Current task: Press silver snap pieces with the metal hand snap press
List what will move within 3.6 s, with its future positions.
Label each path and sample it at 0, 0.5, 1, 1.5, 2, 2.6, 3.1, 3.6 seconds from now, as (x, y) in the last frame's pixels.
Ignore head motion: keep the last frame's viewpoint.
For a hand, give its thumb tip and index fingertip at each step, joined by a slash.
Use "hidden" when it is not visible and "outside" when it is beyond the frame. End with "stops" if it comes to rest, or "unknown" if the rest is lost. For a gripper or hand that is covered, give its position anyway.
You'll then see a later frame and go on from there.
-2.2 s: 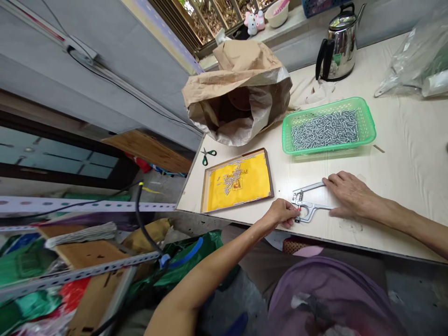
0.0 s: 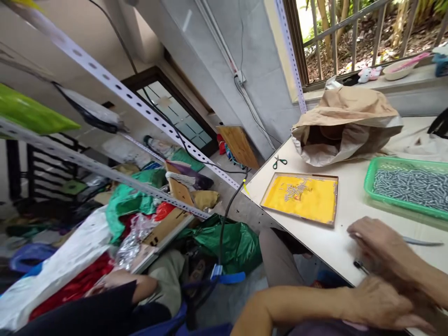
metal hand snap press: (402, 250) (379, 257) (379, 257) (378, 256) (374, 258) (372, 260) (390, 263) (400, 269)
small silver snap piece: hidden hidden hidden (359, 256) (361, 266) (362, 270) hidden hidden

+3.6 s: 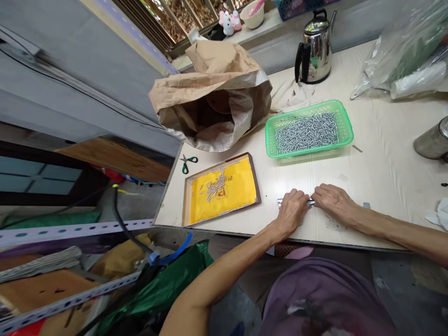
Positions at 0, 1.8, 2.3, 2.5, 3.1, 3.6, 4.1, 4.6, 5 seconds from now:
metal hand snap press: (310, 202) (299, 206) (299, 206) (299, 206) (299, 206) (297, 205) (298, 205) (297, 205) (308, 200)
small silver snap piece: hidden hidden hidden hidden (261, 212) (291, 217) (291, 219) (290, 220) hidden
left hand: (309, 204)/(308, 203) (221, 210)/(220, 209) (217, 202)/(215, 206) (221, 208)/(218, 210) (258, 212)/(258, 211) (292, 217)/(289, 217) (291, 218)/(288, 223) (290, 218)/(287, 223) (309, 212)/(307, 192)

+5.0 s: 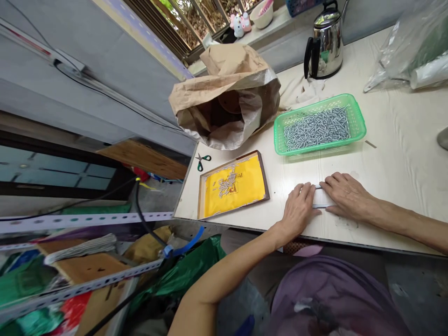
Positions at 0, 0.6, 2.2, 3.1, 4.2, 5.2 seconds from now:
metal hand snap press: (316, 198) (319, 195) (304, 204) (307, 204) (307, 207) (323, 195)
left hand: (317, 210)/(315, 190) (319, 204)/(321, 192) (229, 190)/(231, 192) (297, 215)/(296, 218) (299, 214)/(295, 215) (324, 206)/(324, 192)
right hand: (326, 204)/(324, 188) (325, 201)/(324, 188) (325, 202)/(319, 203) (332, 209)/(327, 218) (329, 208)/(327, 196) (332, 203)/(328, 193)

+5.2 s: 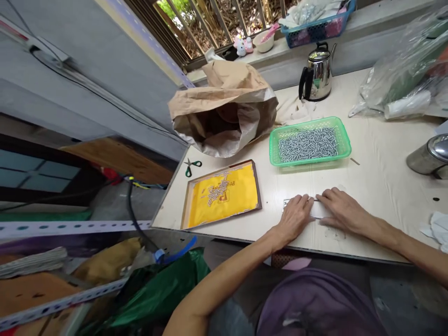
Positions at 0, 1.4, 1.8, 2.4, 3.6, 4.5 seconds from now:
metal hand snap press: (313, 207) (296, 213) stops
small silver snap piece: hidden hidden hidden (265, 213) (288, 225) hidden
left hand: (314, 218)/(314, 205) (206, 206)/(206, 203) (206, 207)/(213, 205) (263, 214)/(265, 213) (288, 225)/(286, 229) (291, 218)/(287, 216)

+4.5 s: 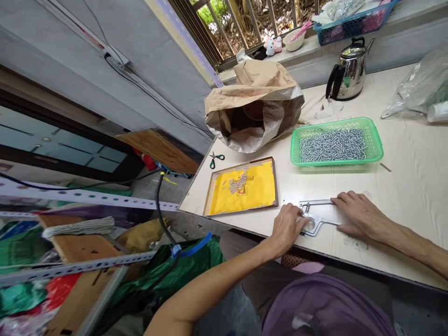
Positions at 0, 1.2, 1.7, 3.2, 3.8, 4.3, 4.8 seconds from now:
metal hand snap press: (317, 215) (311, 205) (307, 216) (304, 211) (311, 211) stops
small silver snap piece: hidden hidden hidden (243, 198) (301, 222) stops
left hand: (309, 218)/(304, 216) (334, 225)/(332, 207) (343, 257)/(345, 240) (240, 198)/(243, 199) (303, 221)/(300, 224) (302, 223)/(297, 229) (301, 224)/(298, 230)
right hand: (340, 221)/(332, 205) (332, 208)/(329, 195) (307, 213)/(306, 220) (329, 223)/(322, 217) (336, 220)/(332, 227) (338, 221)/(332, 228) (333, 221)/(324, 190)

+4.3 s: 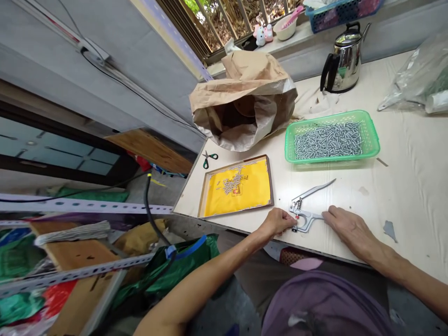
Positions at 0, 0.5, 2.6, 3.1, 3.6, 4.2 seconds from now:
metal hand snap press: (307, 209) (307, 211) (312, 204) (316, 201) (306, 214) (306, 214)
right hand: (334, 219)/(329, 226) (329, 218)/(320, 187) (290, 217)/(293, 224) unknown

